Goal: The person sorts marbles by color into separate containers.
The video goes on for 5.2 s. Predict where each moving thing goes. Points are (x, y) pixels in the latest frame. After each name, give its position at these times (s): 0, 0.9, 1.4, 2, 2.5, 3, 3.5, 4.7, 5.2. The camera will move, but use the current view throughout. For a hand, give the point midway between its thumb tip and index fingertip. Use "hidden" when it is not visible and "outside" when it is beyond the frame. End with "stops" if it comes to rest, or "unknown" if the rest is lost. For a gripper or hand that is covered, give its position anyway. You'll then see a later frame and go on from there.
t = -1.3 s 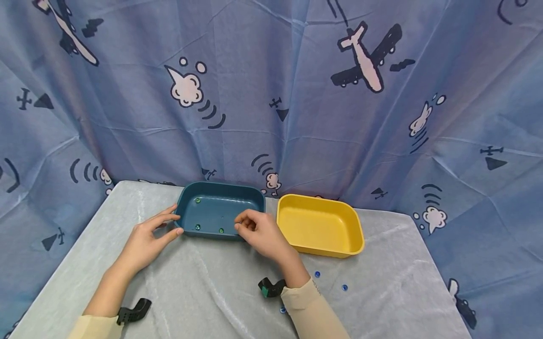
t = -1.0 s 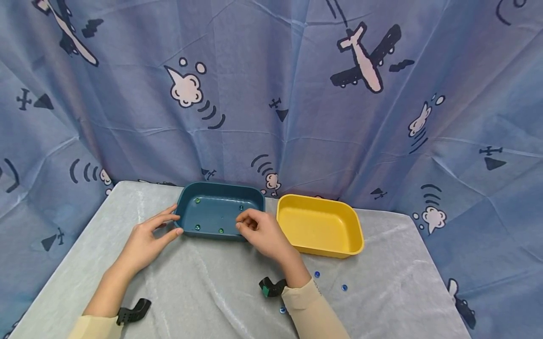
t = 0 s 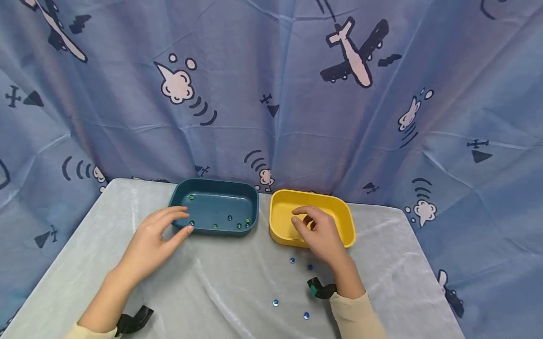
blue glass marble: (276, 302) (276, 302) (276, 302) (275, 303) (276, 299) (287, 284) (309, 254) (301, 224) (301, 224)
left hand: (202, 224) (303, 306) (292, 304) (288, 305) (289, 302) (296, 285) (314, 255) (299, 233) (300, 236)
right hand: (301, 217) (350, 230) stops

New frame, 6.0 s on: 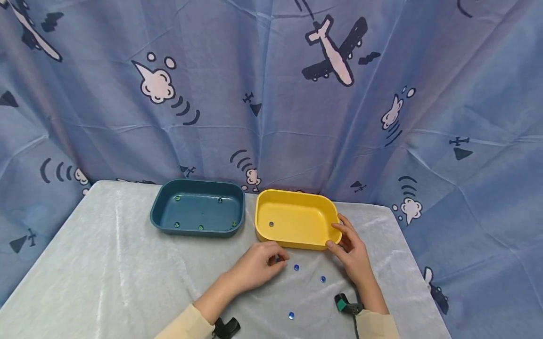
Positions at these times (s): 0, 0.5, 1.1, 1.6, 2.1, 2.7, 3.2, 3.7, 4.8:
blue glass marble: (277, 260) (278, 260) (279, 260) (280, 260) (286, 260) (287, 243) (281, 231) (269, 230) (274, 229)
left hand: (296, 261) (293, 263) (291, 263) (293, 263) (298, 261) (298, 245) (296, 232) stops

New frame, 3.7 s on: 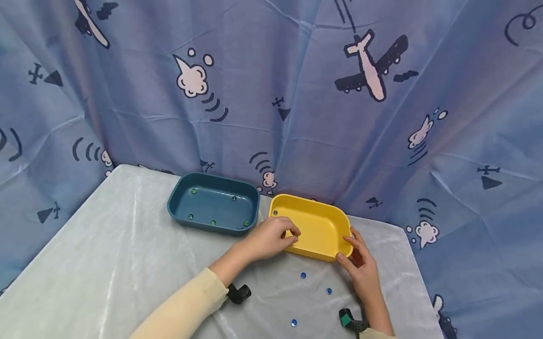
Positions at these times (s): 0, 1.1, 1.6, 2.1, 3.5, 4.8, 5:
blue glass marble: (298, 236) (335, 252) stops
blue glass marble: (303, 275) (303, 275) (303, 275) (303, 275) (308, 274) (314, 238) (312, 237)
left hand: (308, 237) (305, 240) (320, 272) (321, 277) (318, 277) (313, 241) (310, 240)

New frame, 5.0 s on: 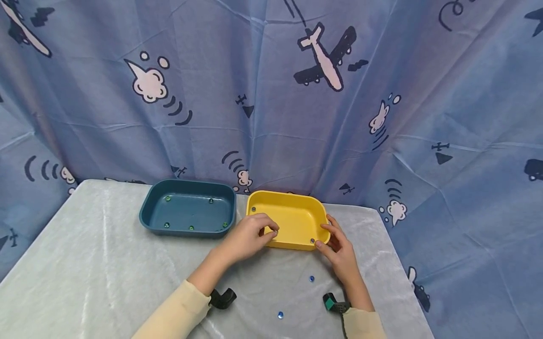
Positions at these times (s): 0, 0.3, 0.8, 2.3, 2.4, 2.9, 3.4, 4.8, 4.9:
blue glass marble: (277, 232) (277, 231) (308, 243) stops
blue glass marble: (311, 278) (311, 278) (311, 278) (311, 278) (311, 278) (311, 278) (312, 278) (306, 251) (302, 247)
left hand: (287, 233) (286, 232) (285, 232) (326, 274) (328, 276) (327, 280) (325, 281) (318, 253) (314, 249)

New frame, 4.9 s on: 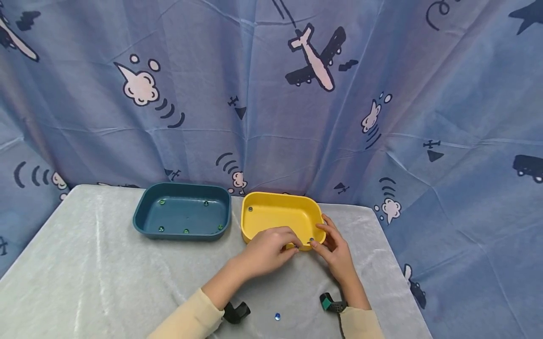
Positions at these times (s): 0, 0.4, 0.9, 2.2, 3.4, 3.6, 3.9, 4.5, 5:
blue glass marble: (298, 248) (285, 235) (278, 233) hidden hidden hidden hidden hidden hidden
blue glass marble: (277, 316) (277, 316) (277, 316) (277, 316) (277, 316) (277, 316) (277, 316) (276, 312) (280, 298)
left hand: (309, 249) (297, 236) (289, 234) (289, 239) (294, 313) (292, 318) (290, 318) (290, 316) (292, 301)

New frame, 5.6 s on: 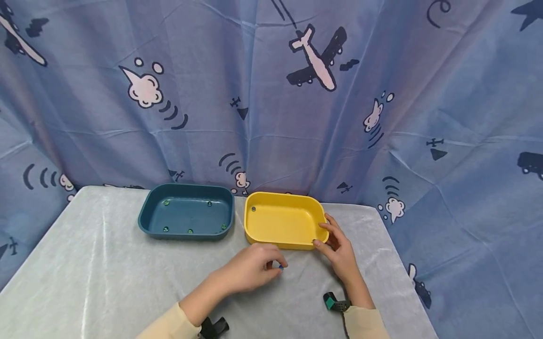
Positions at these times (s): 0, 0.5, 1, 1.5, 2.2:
blue glass marble: (281, 267) (278, 240) (275, 233) (274, 230) (272, 225)
left hand: (294, 269) (290, 242) (287, 233) (285, 234) (269, 226)

